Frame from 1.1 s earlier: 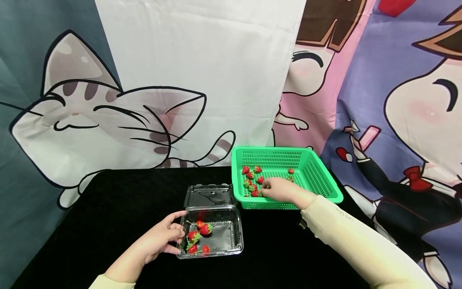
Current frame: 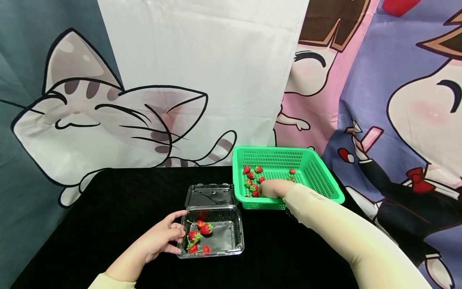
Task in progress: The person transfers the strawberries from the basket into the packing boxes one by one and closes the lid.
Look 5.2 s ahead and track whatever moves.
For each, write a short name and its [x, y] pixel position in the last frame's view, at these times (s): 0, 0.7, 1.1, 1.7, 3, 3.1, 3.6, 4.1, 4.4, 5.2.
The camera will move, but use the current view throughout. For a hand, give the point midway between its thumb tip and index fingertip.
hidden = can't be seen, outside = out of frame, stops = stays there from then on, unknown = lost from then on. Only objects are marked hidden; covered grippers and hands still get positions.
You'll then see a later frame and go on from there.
small red strawberry: hidden hidden hidden [264, 177] [210, 232] [209, 233] [205, 238] [203, 242] stops
right hand: [263, 200] [263, 196] [264, 195] [265, 185] [211, 234] [209, 235] [208, 239] [208, 239] [207, 236] [223, 212]

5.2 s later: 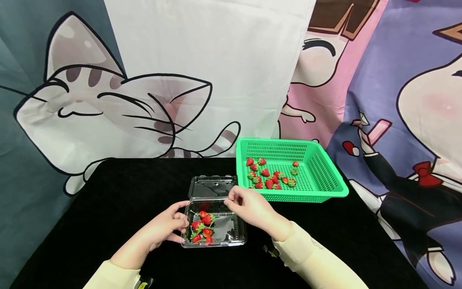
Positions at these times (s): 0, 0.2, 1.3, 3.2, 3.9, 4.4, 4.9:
small red strawberry: [295, 164] [295, 164] [295, 164] hidden [302, 164] [291, 147] [263, 167]
right hand: [227, 204] [236, 199] [287, 160] [294, 169] [292, 160] [285, 152] [257, 172]

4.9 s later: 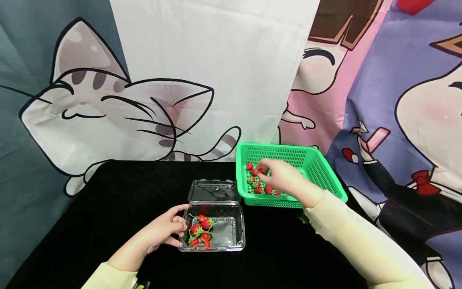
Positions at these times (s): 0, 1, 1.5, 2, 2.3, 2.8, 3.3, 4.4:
small red strawberry: [262, 171] [217, 240] stops
right hand: [257, 176] [216, 244] [216, 244] [222, 219] [235, 198] [265, 165] [288, 153] [294, 168]

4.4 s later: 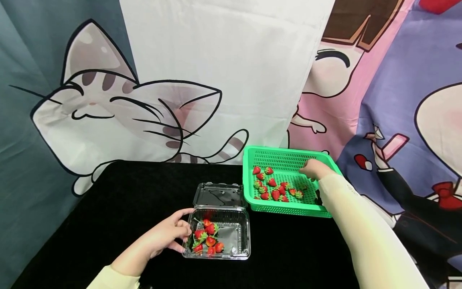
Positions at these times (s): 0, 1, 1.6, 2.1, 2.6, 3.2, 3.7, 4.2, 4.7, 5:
red strawberry with green leaves: [304, 186] [304, 186] [305, 186] [306, 186] [303, 179] [298, 155] [265, 175] [234, 229] [229, 249] [229, 250]
right hand: [303, 173] [301, 188] [303, 185] [302, 187] [300, 181] [293, 162] [256, 179] [233, 233] [228, 253] [227, 255]

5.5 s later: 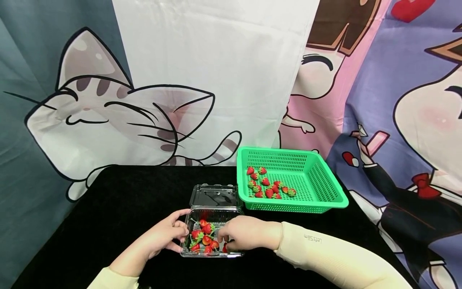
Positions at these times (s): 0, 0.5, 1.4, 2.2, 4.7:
right hand: [222, 248] [228, 221] [278, 161] [291, 164] unknown

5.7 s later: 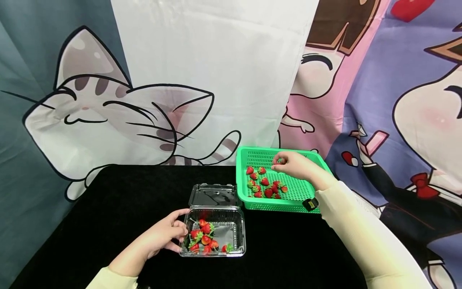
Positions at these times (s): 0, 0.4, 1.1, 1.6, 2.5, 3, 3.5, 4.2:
plump red strawberry with green leaves: [280, 161] [254, 186] [223, 228] [221, 233] [220, 237] stops
right hand: [272, 168] [247, 189] [217, 235] [217, 239] [217, 240] [216, 237] [216, 231] [240, 185]

